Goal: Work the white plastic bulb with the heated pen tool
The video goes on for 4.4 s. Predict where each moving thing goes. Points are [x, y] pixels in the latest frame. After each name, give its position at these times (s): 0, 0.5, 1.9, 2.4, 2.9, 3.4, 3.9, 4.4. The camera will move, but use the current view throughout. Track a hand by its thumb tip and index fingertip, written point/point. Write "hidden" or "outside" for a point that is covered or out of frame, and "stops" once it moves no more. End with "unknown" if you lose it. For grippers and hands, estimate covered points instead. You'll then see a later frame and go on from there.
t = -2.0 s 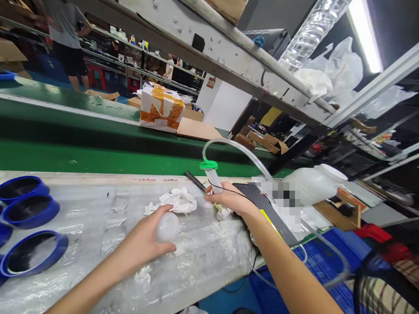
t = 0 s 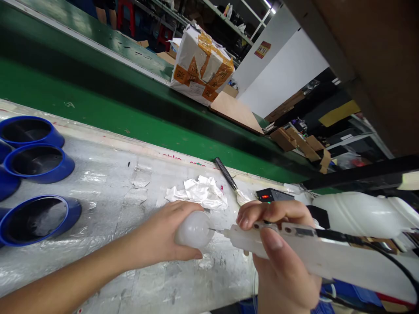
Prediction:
syringe-like pen tool with green cap and hose: [327, 259] [316, 255] [319, 260] [312, 254] [314, 257] [313, 258] [308, 256] [303, 259]
right hand: [264, 222]/[269, 222] [266, 218]/[270, 220] [264, 224]/[268, 226] [260, 220]/[264, 222] [257, 223]/[256, 223] [259, 224]/[257, 222] [260, 227]/[259, 225] [266, 228]/[264, 229]

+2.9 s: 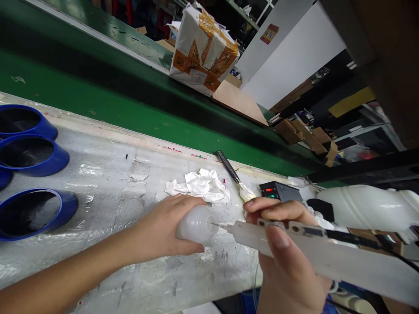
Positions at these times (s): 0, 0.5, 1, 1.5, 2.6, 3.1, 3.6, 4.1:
syringe-like pen tool with green cap and hose: [333, 257] [331, 259] [325, 256] [319, 260] [315, 255] [315, 256] [316, 252] [308, 255]
left hand: [200, 250]/[208, 209] [201, 251]/[207, 210] [200, 251]/[207, 209] [199, 249]/[206, 209] [200, 251]/[207, 209] [204, 262]/[207, 211] [201, 263]/[207, 211] [205, 264]/[208, 210]
right hand: [264, 219]/[263, 219] [267, 219]/[264, 217] [267, 223]/[267, 221] [274, 224]/[272, 224] [269, 220]/[267, 224] [265, 218]/[264, 221] [267, 217]/[266, 221] [267, 221]/[265, 222]

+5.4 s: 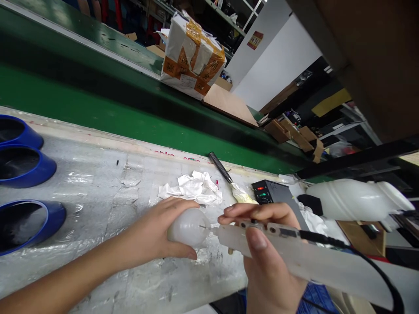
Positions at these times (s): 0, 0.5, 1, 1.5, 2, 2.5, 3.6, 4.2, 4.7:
syringe-like pen tool with green cap and hose: [314, 260] [310, 263] [335, 257] [333, 256] [308, 252] [314, 252] [305, 243] [308, 248] [308, 248]
left hand: [197, 258]/[203, 211] [196, 258]/[202, 210] [191, 245]/[199, 211] [193, 252]/[199, 211] [197, 258]/[202, 209] [196, 266]/[202, 212] [197, 261]/[203, 213] stops
right hand: [247, 222]/[253, 219] [247, 221]/[253, 224] [251, 220]/[252, 219] [271, 219]/[269, 218] [258, 217]/[258, 219] [266, 218]/[264, 222] [260, 216]/[258, 216] [260, 218]/[258, 217] [261, 217]/[259, 219]

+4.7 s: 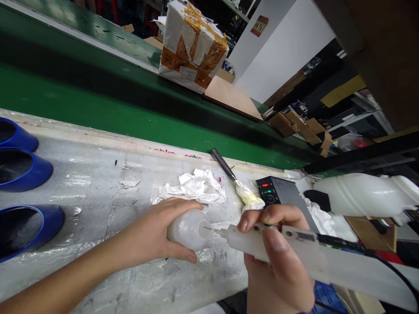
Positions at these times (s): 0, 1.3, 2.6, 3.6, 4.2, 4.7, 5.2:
syringe-like pen tool with green cap and hose: [326, 262] [338, 265] [332, 263] [326, 268] [334, 270] [344, 275] [338, 271]

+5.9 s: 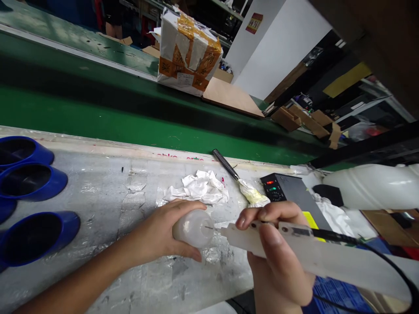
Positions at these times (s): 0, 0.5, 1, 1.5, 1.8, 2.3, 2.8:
syringe-like pen tool with green cap and hose: [321, 256] [331, 263] [334, 266] [331, 261] [331, 261] [328, 261] [326, 261]

